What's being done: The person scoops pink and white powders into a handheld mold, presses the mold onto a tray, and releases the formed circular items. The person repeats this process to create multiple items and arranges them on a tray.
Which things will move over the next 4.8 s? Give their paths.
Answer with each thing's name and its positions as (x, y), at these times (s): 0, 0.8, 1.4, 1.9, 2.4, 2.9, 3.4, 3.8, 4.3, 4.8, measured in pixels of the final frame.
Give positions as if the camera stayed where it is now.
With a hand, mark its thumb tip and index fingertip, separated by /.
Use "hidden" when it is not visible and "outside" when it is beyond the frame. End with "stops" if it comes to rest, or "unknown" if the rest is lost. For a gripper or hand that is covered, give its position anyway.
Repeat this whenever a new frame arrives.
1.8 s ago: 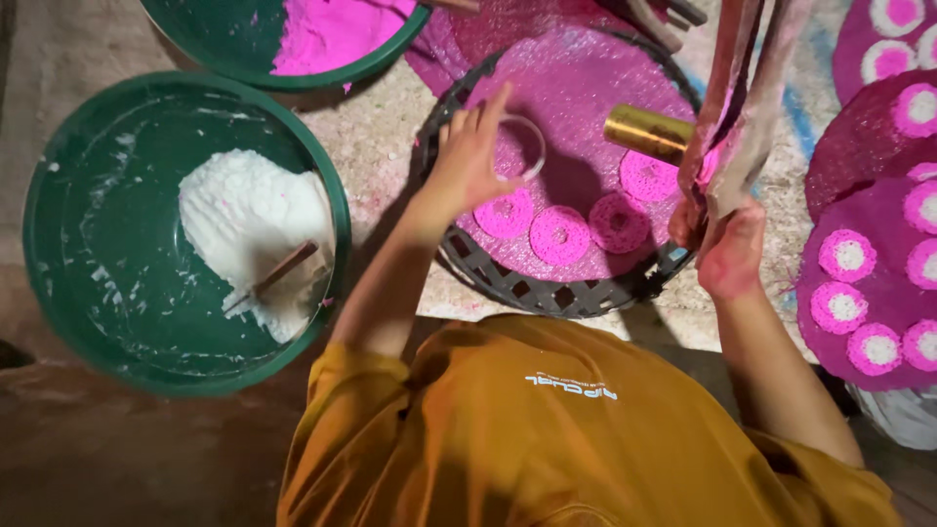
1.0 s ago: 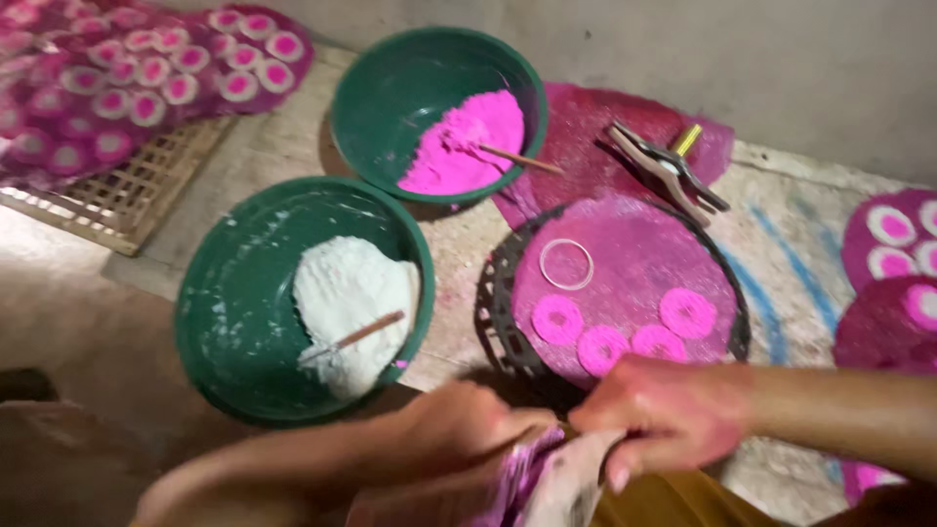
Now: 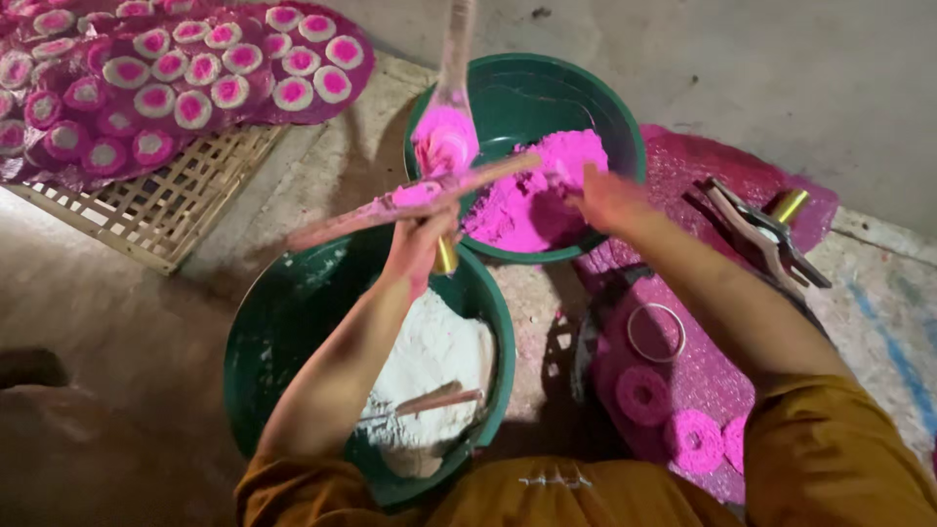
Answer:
wooden dough press with brass nozzle: (435, 183) (451, 155) (527, 297) (564, 357) (573, 358) (508, 301) (486, 273) (474, 280) (486, 306) (420, 301)
wooden spatula with pink dough: (564, 183) (537, 231) (695, 279) (727, 399) (733, 415) (568, 353) (564, 348) (681, 304) (664, 342) (630, 281)
left hand: (450, 218)/(453, 207) (465, 177)/(457, 164) (555, 319)/(563, 273) (582, 369)/(572, 301) (584, 363)/(574, 301) (511, 310)/(472, 263) (496, 276)/(479, 233) (483, 341)/(484, 308) (483, 374)/(494, 342) (435, 352)/(428, 285)
right hand: (567, 196)/(586, 159) (541, 251)/(528, 236) (616, 339)/(604, 326) (647, 417)/(629, 392) (635, 414)/(633, 397) (608, 399)/(583, 354) (597, 383)/(582, 344) (686, 355)/(663, 321) (719, 380)/(694, 344) (648, 300)/(630, 271)

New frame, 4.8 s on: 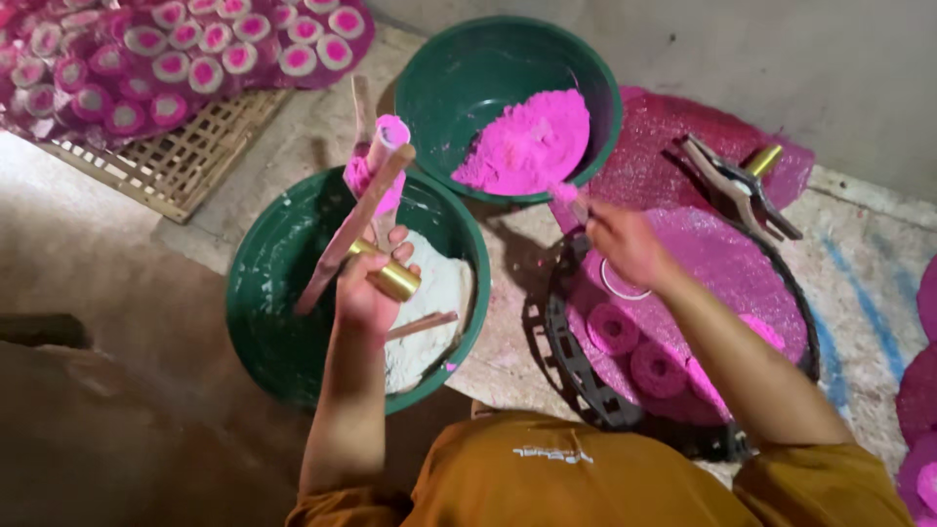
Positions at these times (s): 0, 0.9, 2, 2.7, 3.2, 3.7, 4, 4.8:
wooden dough press with brass nozzle: (369, 212) (632, 382) (828, 381) (814, 366) (813, 364) (822, 370) (792, 351) (704, 348)
white plastic ring: (628, 275) (628, 275) (628, 275) (634, 315) (635, 324) (635, 324) (635, 321) (631, 335)
wooden spatula with pink dough: (575, 205) (602, 169) stops
black woven tray with pink mesh liner: (684, 325) (684, 325) (681, 313) (701, 312) stops
left hand: (383, 255)/(379, 201) (644, 419)/(671, 395) (586, 336)/(562, 303) (609, 353)/(619, 317) (601, 349)/(584, 337) (600, 355)/(603, 342) (613, 346)/(611, 318) (598, 242)/(660, 231)
right hand: (588, 217)/(572, 192) (672, 410)/(687, 388) (806, 467)/(776, 417) (796, 455)/(774, 405) (792, 452)/(774, 403) (799, 455)/(781, 405) (787, 441)/(772, 405) (774, 378)/(720, 419)

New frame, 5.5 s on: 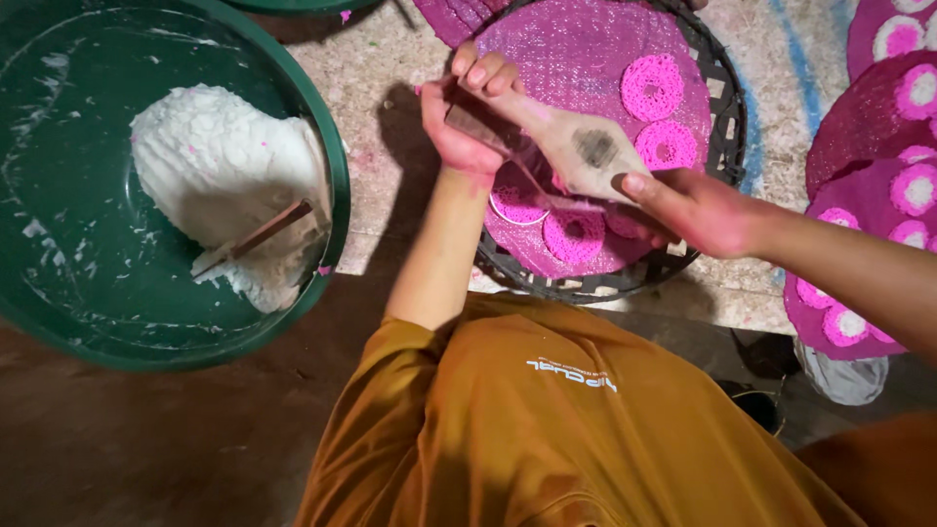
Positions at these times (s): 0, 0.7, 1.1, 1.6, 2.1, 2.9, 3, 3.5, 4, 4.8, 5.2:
wooden dough press with brass nozzle: (571, 158) (572, 155) (609, 127) (730, 154) (793, 195) (634, 141) (619, 141) (628, 122) (632, 127) (775, 165) (793, 169)
white plastic ring: (520, 195) (520, 195) (520, 195) (530, 187) (593, 157) (591, 168) (591, 168) (591, 168) (591, 168) (580, 166) (568, 91)
left hand: (428, 81)/(458, 75) (440, 71)/(462, 73) (498, 122)/(507, 82) (531, 225)/(527, 132) (587, 191)/(601, 104) (487, 14)/(531, 53) (475, 23)/(515, 58) outside/(530, 42) (514, 30)/(538, 58) (595, 201)/(580, 104) (656, 190)/(701, 57)
right hand: (631, 179)/(631, 218) (617, 176)/(632, 220) (668, 189)/(627, 154) (776, 245)/(717, 212) (840, 286)/(751, 237) (683, 164)/(685, 220) (665, 166)/(668, 216) (665, 151)/(671, 156) (676, 149)/(690, 174) (805, 254)/(743, 225) (771, 273)/(745, 266)

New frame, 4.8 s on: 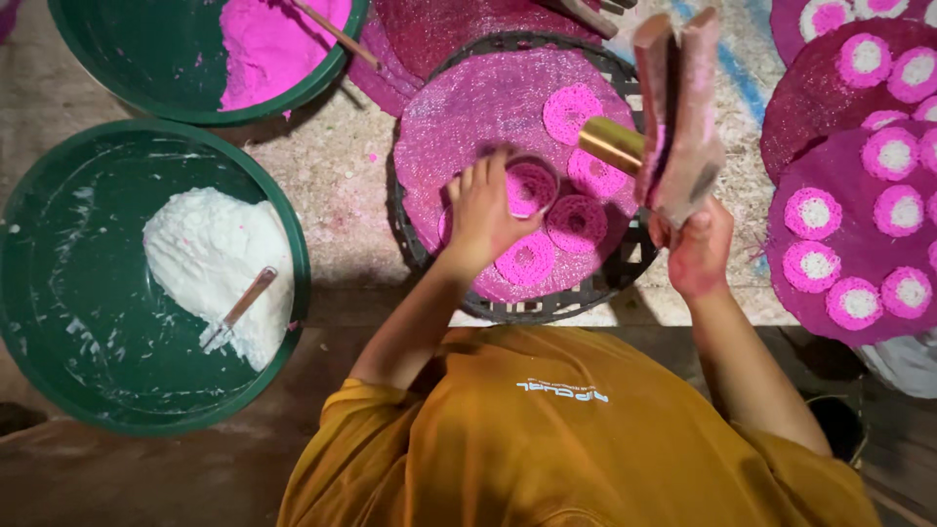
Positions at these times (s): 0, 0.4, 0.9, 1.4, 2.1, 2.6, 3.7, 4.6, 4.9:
wooden dough press with brass nozzle: (666, 146) (675, 147) (545, 414) (251, 349) (27, 63) (13, 48) (74, 158) (71, 190) (98, 202)
white plastic ring: (529, 187) (495, 126) (486, 124) stops
wooden spatula with pink dough: (331, 31) (331, 31) (331, 31) (331, 31) (270, 0) (298, 36) (244, 19) (263, 165) (285, 200)
left hand: (539, 216)/(497, 136) (572, 194)/(562, 75) (519, 389)/(534, 371) (291, 416)/(317, 397) (93, 91)/(93, 80) (74, 64)/(10, 43) (102, 168)/(40, 118) (123, 202)/(26, 165) (137, 208)/outside
right hand: (711, 220)/(664, 206) (679, 244)/(670, 244) (627, 447)/(597, 350) (493, 328)/(510, 273) (268, 18)/(265, 6) (212, 68)/(225, 73) (182, 91)/(150, 97) (263, 204)/(223, 169) (299, 235)/(269, 212)

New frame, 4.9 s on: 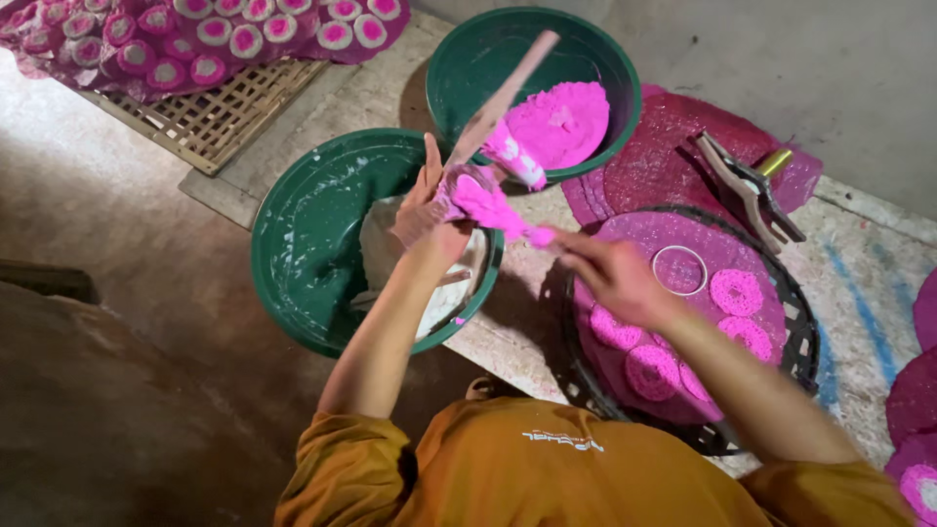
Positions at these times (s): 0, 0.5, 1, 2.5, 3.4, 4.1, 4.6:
wooden dough press with brass nozzle: (471, 176) (514, 262) (518, 258) (539, 208) (752, 361) (890, 400) (864, 386)
wooden spatula with pink dough: (545, 239) (646, 267) (649, 281) hidden (649, 99) stops
left hand: (483, 191)/(435, 131) (525, 274)/(529, 261) (534, 287)/(537, 246) (517, 273)/(541, 251) (716, 374)/(744, 346) (596, 269)/(595, 256) (619, 354)/(590, 290)
right hand: (570, 270)/(554, 243) (562, 295)/(556, 280) (556, 284)/(553, 272) (556, 117)/(571, 46) (804, 455)/(745, 371) (838, 478)/(821, 422) (828, 468)/(813, 413)

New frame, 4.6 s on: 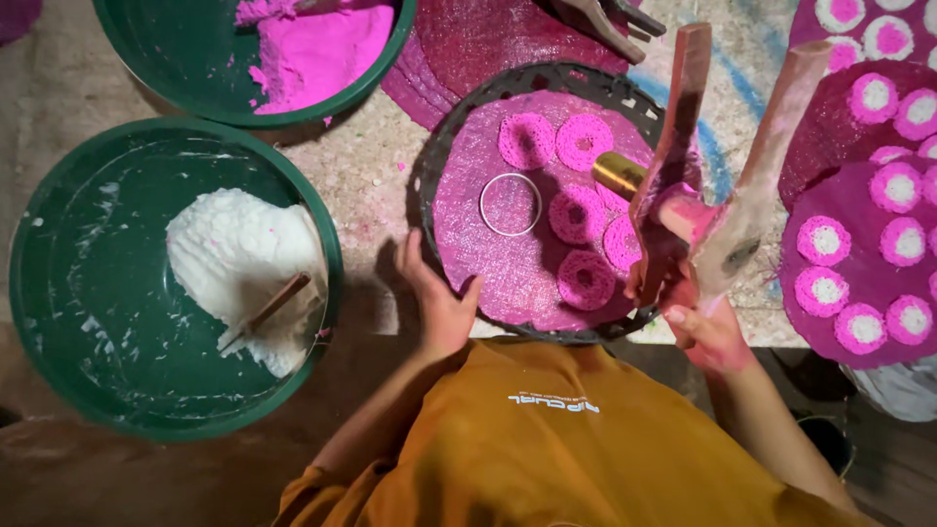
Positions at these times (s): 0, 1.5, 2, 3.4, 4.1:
wooden dough press with brass nozzle: (684, 212) (537, 158) (547, 148) (740, 191) (568, 240)
white plastic ring: (509, 203) (509, 203) (509, 203) (523, 234) (523, 269)
left hand: (483, 279)/(417, 237) (398, 88)/(427, 80) (420, 75)/(447, 70) (530, 278)/(507, 194) (418, 160)/(470, 177)
right hand: (675, 313)/(655, 256) (597, 177)/(596, 235) (592, 171)/(608, 208) (811, 251)/(721, 217) (637, 242)/(629, 294)

